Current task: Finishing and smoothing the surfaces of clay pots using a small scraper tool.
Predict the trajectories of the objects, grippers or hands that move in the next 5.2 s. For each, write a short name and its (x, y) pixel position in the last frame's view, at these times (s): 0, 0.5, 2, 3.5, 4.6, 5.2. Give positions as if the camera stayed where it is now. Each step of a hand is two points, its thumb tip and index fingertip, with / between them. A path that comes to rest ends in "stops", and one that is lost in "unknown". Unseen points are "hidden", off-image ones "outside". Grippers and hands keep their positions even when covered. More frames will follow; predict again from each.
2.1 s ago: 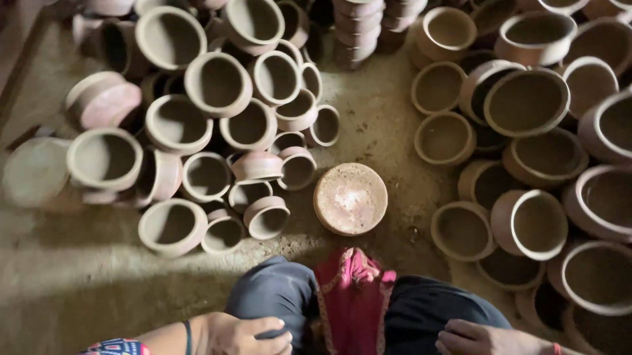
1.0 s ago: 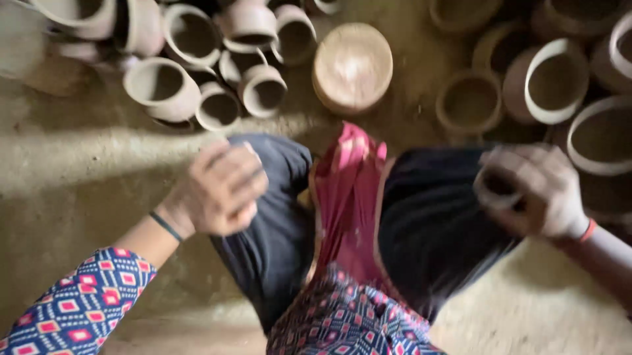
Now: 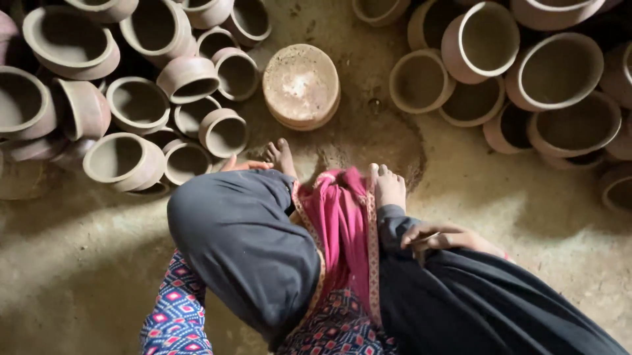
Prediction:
small metal ring scraper: (427, 240) (413, 227) (411, 245) (379, 173) (311, 117) (306, 115)
left hand: (247, 151)/(270, 162) (248, 238)/(252, 241) (331, 207)/(343, 198) outside (287, 135)/(285, 134) (288, 137)/(285, 133)
right hand: (431, 245)/(411, 247) (421, 236)/(402, 240) (418, 256)/(410, 242) (377, 173)/(365, 154) (313, 124)/(306, 115) (309, 119)/(300, 108)

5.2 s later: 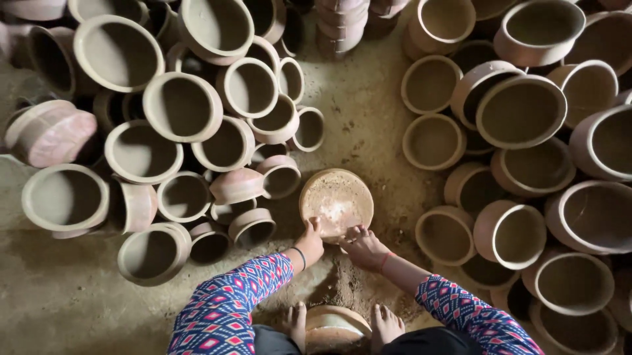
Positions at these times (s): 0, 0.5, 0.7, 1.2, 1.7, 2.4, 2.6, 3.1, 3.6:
small metal ring scraper: (345, 248) (351, 255) (354, 256) (388, 238) hidden hidden hidden hidden (523, 288)
left hand: (316, 251)/(312, 243) (322, 243)/(320, 236) (322, 236)/(319, 229) (305, 229)/(303, 225) (147, 261)/(150, 274) (70, 296)/(75, 311) (60, 293)/(64, 314) (63, 258)/(63, 267) (80, 233)/(85, 230)
right hand: (347, 253)/(340, 238) (355, 258)/(347, 239) (356, 257)/(351, 241) (395, 246)/(396, 231) (514, 271)/(503, 271) (539, 274)/(525, 280) (544, 276)/(530, 281) (567, 326)/(552, 316) (553, 277)/(530, 266)

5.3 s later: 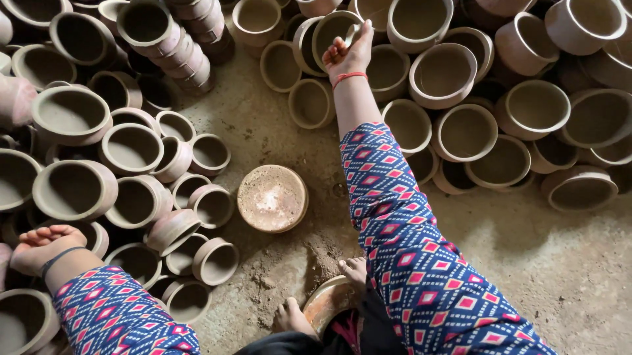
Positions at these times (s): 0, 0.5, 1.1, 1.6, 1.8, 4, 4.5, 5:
small metal ring scraper: (352, 35) (337, 61) (338, 44) (334, 45) (336, 50) (250, 187) stops
nested pair of small clay pots: (151, 32) (151, 32) (151, 32) (151, 32) (151, 32) hidden (197, 98) (245, 118)
small clay pot: (176, 57) (176, 57) (176, 57) (176, 57) (176, 57) hidden (162, 77) (203, 92)
small clay pot: (188, 69) (188, 69) (188, 69) (188, 69) (188, 69) hidden (182, 89) (218, 100)
left hand: outside (44, 210)/(48, 212) (78, 221)/(82, 222) (54, 229)/(60, 229) (49, 228)/(60, 229) (247, 180)/(238, 167) stops
right hand: (372, 19)/(344, 33) (351, 44)/(335, 54) (354, 27)/(332, 47) (343, 28)/(333, 43) (349, 28)/(328, 51) unknown

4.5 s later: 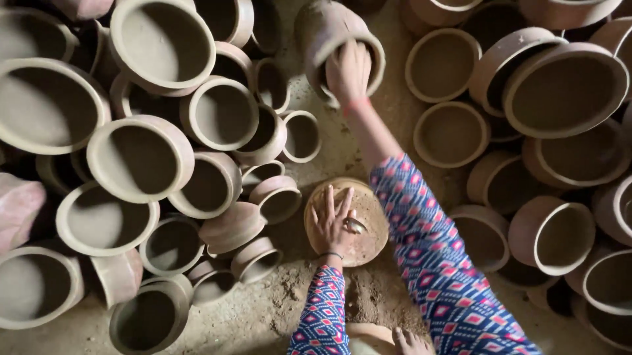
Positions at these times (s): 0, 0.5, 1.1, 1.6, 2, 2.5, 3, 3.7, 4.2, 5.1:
small metal ring scraper: (354, 226) (355, 224) (358, 224) (355, 228) (354, 226) (354, 224) (353, 226) (346, 227) (350, 219) (350, 214)
nested pair of small clay pots: (343, 61) (377, 101) (377, 113) (370, 121) (378, 136) (397, 158) (454, 285) (506, 335) (517, 317) (517, 317)
small clay pot: (329, 35) (360, 64) (372, 71) (397, 74) (397, 74) (397, 74) hidden hidden hidden (383, 38)
small clay pot: (321, 22) (351, 46) (358, 55) (358, 60) (358, 60) (358, 60) hidden hidden hidden (358, 45)
small clay pot with rough rim: hidden (343, 24) (348, 30) (329, 27) stops
right hand: (328, 51)/(334, 50) (387, 112)/(387, 103) (377, 137)/(387, 130) (365, 117)/(356, 93) (381, 126)/(370, 105) (404, 144)/(391, 125) (455, 267)/(434, 252) (508, 349)/(514, 335) (533, 326)/(556, 318) (363, 61)/(371, 61)

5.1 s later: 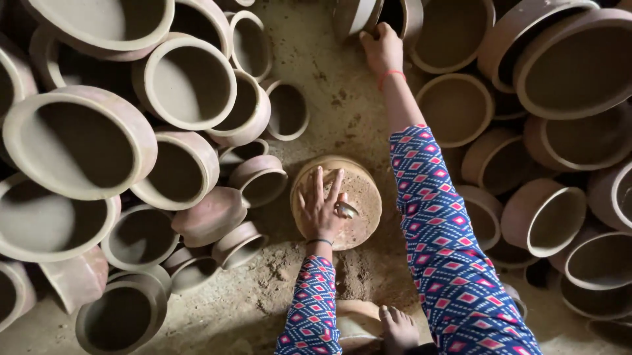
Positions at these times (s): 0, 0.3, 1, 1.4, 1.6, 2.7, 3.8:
small metal ring scraper: (346, 209) (348, 213) (365, 225) (335, 200) (347, 206) (340, 189) (338, 193)
nested pair of small clay pots: (513, 303) (513, 303) (513, 303) (513, 303) (513, 303) (513, 303) (512, 283)
small clay pot: (400, 15) (392, 18) (391, 92) (347, 88) (443, 152) (562, 317) (574, 302)
small clay pot: (355, 15) (351, 16) (391, 105) (354, 119) (408, 190) (515, 349) (570, 303)
left hand: (345, 193)/(341, 169) (345, 196)/(339, 171) (328, 197)/(323, 173) (340, 205)/(334, 170) (340, 189)/(338, 168) (346, 175)/(342, 151) (342, 177)/(339, 155)
right hand: (359, 34)/(368, 33) (354, 29)/(359, 37) (413, 81)/(412, 75) (385, 104)/(379, 102) (435, 185)/(429, 179) outside/(518, 346) (538, 303)/(546, 303)

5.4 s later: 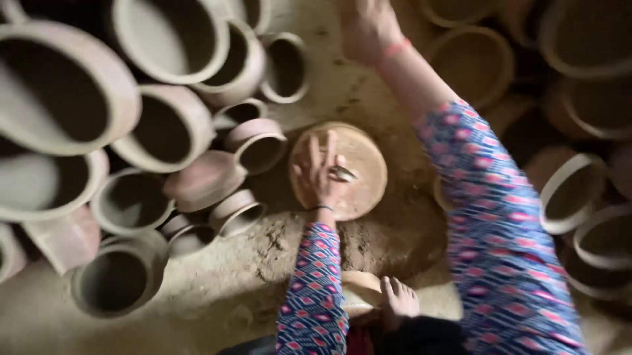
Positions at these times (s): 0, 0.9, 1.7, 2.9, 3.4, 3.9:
small clay pot with rough rim: hidden hidden (443, 217) (387, 242) stops
left hand: (336, 158)/(325, 134) (344, 163)/(333, 139) (349, 159)/(340, 132) stops

